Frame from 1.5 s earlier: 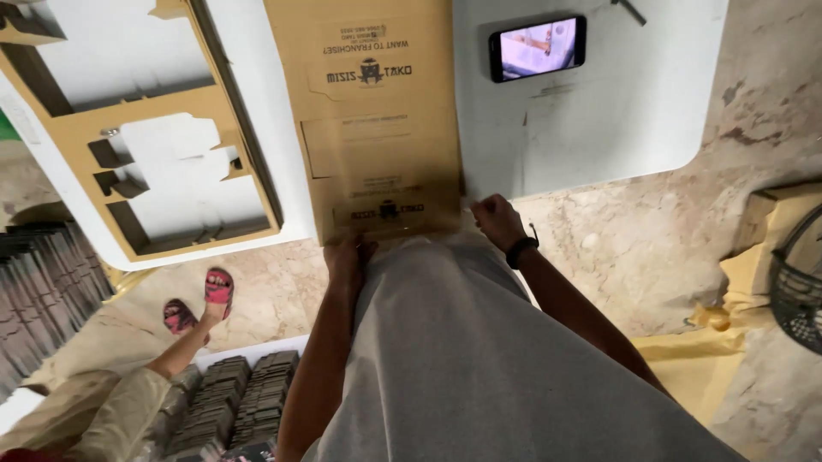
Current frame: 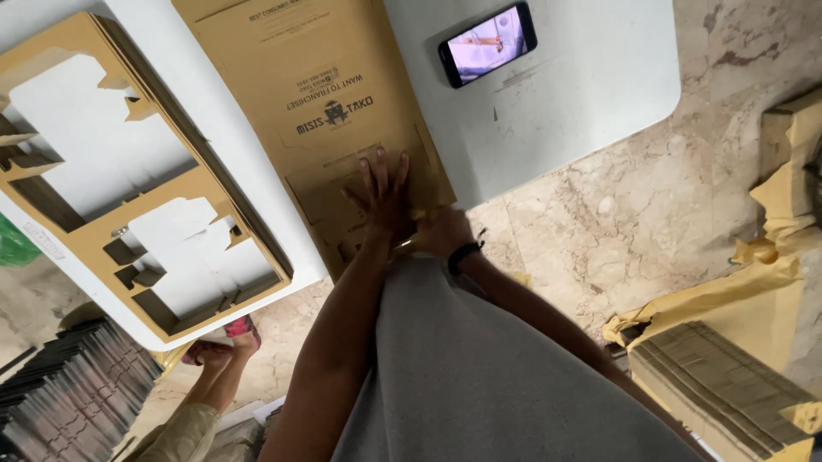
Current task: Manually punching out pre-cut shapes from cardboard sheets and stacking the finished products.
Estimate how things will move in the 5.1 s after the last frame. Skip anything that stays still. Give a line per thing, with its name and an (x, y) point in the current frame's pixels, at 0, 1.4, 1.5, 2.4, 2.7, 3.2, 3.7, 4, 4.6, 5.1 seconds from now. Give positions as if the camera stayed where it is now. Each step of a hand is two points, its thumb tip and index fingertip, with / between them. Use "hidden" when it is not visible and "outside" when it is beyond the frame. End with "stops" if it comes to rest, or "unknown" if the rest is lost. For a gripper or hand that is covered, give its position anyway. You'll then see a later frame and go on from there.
left hand: (421, 209)/(409, 156) (419, 160)/(358, 120) (422, 154)/(354, 122) (425, 196)/(375, 140) (418, 185)/(376, 138) (420, 190)/(377, 138) (421, 189)/(378, 139) (418, 198)/(379, 138) (414, 200)/(381, 136) (414, 192)/(381, 139)
right hand: (400, 221)/(423, 226) (426, 180)/(436, 195) (428, 182)/(441, 194) (417, 182)/(434, 197) (415, 186)/(433, 197) (419, 189)/(440, 201) (414, 190)/(437, 200) (414, 186)/(438, 201) (417, 184)/(431, 195) (428, 178)/(433, 193)

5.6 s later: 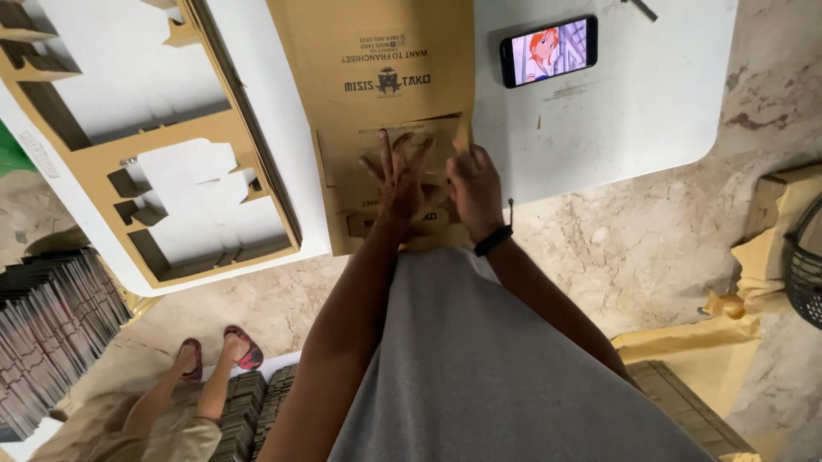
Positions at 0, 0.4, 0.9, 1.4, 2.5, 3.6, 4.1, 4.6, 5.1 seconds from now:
bunch of printed cardboard box blanks: (394, 177) (396, 182) (399, 180) (411, 177) (407, 167) (411, 163) (409, 159) (407, 163) (409, 174)
left hand: (432, 193)/(433, 138) (350, 167)/(353, 149) (342, 186)/(326, 186) (354, 201)/(341, 198) (360, 200)/(345, 206) (366, 211)/(357, 224) (361, 196)/(355, 216) (359, 195)/(361, 211) (376, 210)/(366, 209)
right hand: (449, 158)/(457, 142) (451, 171)/(466, 165) (459, 181)/(485, 155) (352, 195)/(365, 205) (368, 207)/(377, 218) (381, 196)/(383, 206) (376, 214)/(392, 221) (382, 215)/(392, 216) (393, 220)/(395, 216)

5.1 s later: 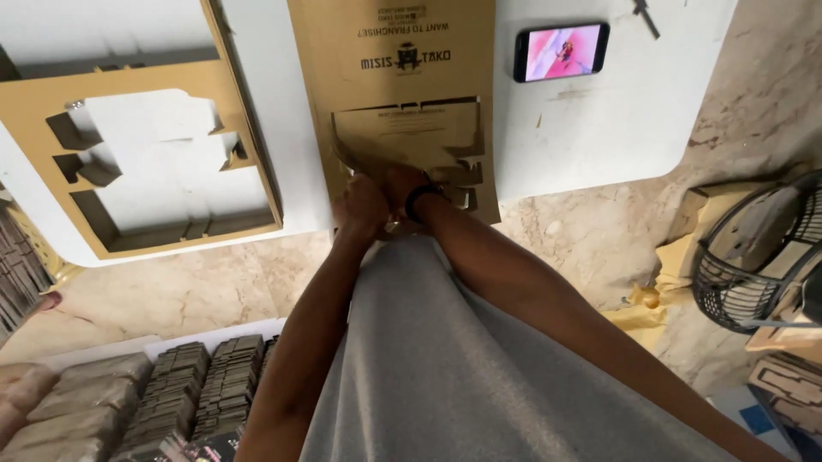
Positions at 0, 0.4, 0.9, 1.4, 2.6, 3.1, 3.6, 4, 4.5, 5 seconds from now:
bunch of printed cardboard box blanks: (411, 158) (409, 149) (409, 150) (419, 151) (425, 147) (420, 146) (419, 145) (413, 146) (416, 143) (411, 154)
left hand: (373, 192)/(360, 189) (370, 189)/(359, 189) (362, 185)/(353, 191) (370, 188)/(351, 198) (367, 185)/(355, 191) (369, 177)/(351, 191) (374, 161)/(357, 166) (372, 171)/(378, 172) (375, 159)/(360, 171) (353, 154)/(348, 176)
right hand: (391, 204)/(392, 200) (386, 201)/(389, 202) (388, 198)/(390, 199) (383, 185)/(390, 196) (383, 190)/(388, 199) (377, 180)/(384, 185) (388, 187)/(392, 193) (384, 190)/(388, 195) (383, 174)/(387, 188) (374, 202)/(377, 203)

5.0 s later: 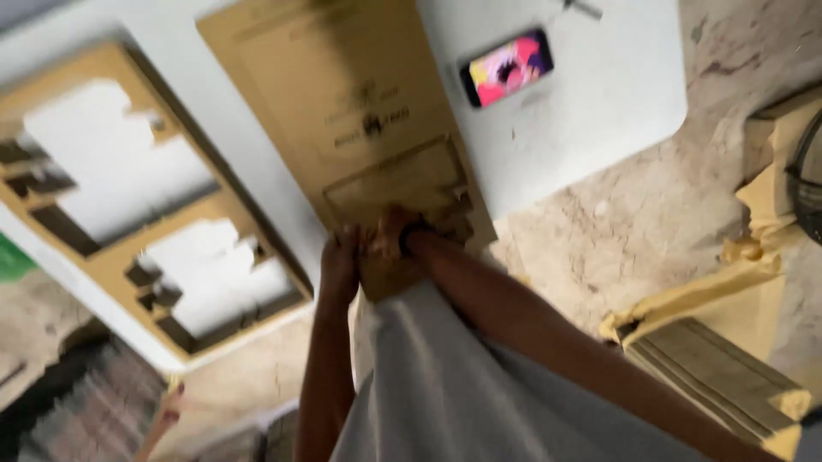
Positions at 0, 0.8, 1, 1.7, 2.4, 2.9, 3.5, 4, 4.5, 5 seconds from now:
bunch of printed die-cut cardboard sheets: (379, 141) (376, 143) (382, 148) (382, 148) (392, 142) (411, 143) stops
bunch of printed cardboard box blanks: (402, 199) (403, 219) (400, 221) (393, 205) (397, 413) (481, 313) (483, 252) (432, 199) (490, 151) (512, 223)
left hand: (346, 221)/(349, 240) (327, 234)/(355, 231) (353, 268)/(357, 268) (398, 247)/(402, 246) (410, 457)/outside (432, 373)/(399, 391) (462, 304)/(429, 293) (447, 296)/(425, 266) (495, 247)/(459, 217) (462, 270)/(432, 239)
right hand: (381, 253)/(387, 251) (418, 261)/(419, 249) (414, 229)/(442, 237) (415, 191)/(429, 193) (445, 274)/(426, 247) (532, 281)/(518, 274) (524, 226)/(494, 205) (562, 291)/(514, 255) (562, 263)/(517, 184) (682, 249)/(606, 209)

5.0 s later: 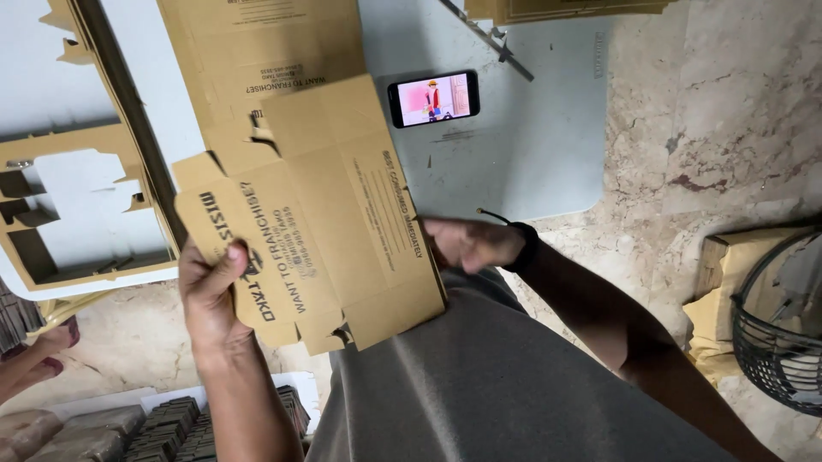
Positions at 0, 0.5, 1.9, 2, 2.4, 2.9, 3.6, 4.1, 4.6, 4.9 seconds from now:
bunch of printed die-cut cardboard sheets: (263, 83) (263, 83) (286, 138) (282, 141) (218, 123) (295, 228) (190, 143) (240, 109) (260, 115) (258, 112)
bunch of printed cardboard box blanks: (319, 221) (380, 215) hidden hidden hidden hidden hidden hidden hidden hidden
left hand: (237, 243)/(225, 208) (244, 207)/(296, 183) (319, 257)/(321, 251) (304, 242)/(304, 230) (205, 203)/(212, 166) outside outside outside/(107, 12) (203, 191)/(187, 173) (194, 173)/(187, 171)
right hand: (448, 285)/(385, 225) (452, 246)/(434, 222) (538, 183)/(535, 184) (527, 196)/(524, 196) (491, 227)/(487, 227) (361, 272)/(399, 227) (332, 190)/(335, 194) (330, 175)/(334, 182) (331, 180)/(338, 183) (320, 171)/(347, 173)

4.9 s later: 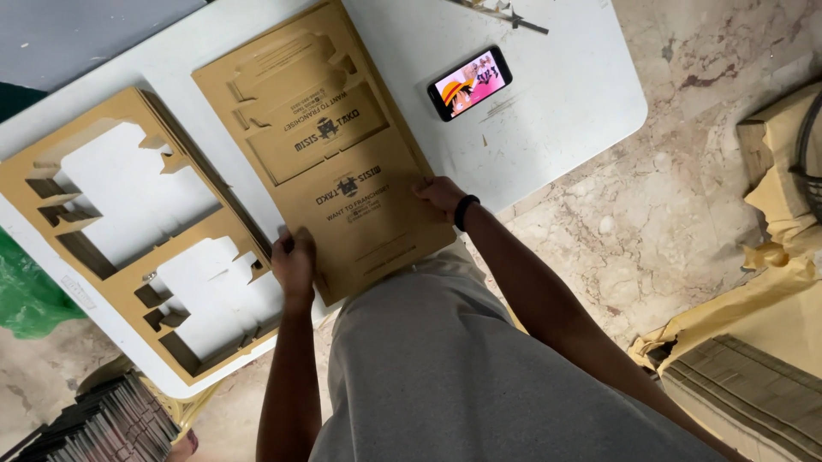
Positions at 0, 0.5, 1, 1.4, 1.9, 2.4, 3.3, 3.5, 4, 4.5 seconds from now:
left hand: (303, 229)/(291, 232) (308, 215)/(298, 218) (295, 219)/(289, 222) (292, 219)/(288, 221) (239, 196)/(238, 199) (215, 187)/(206, 186) (198, 151)/(191, 152) (292, 206)/(267, 189) (293, 199)/(283, 204) (310, 202)/(306, 207)
right hand: (403, 187)/(418, 183) (432, 178)/(441, 168) (415, 202)/(420, 174) (415, 211)/(420, 190) (414, 211)/(420, 192) (413, 211)/(418, 191) (416, 208)/(422, 190) (416, 211)/(423, 191) (416, 212)/(422, 193) (326, 211)/(338, 218)

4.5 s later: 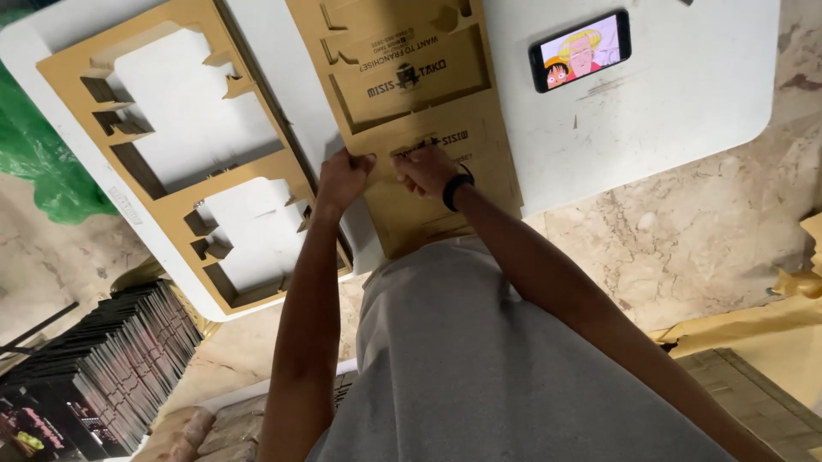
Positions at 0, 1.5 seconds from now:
left hand: (372, 154)/(365, 158) (370, 142)/(364, 118)
right hand: (394, 173)/(404, 182) (462, 159)/(466, 136)

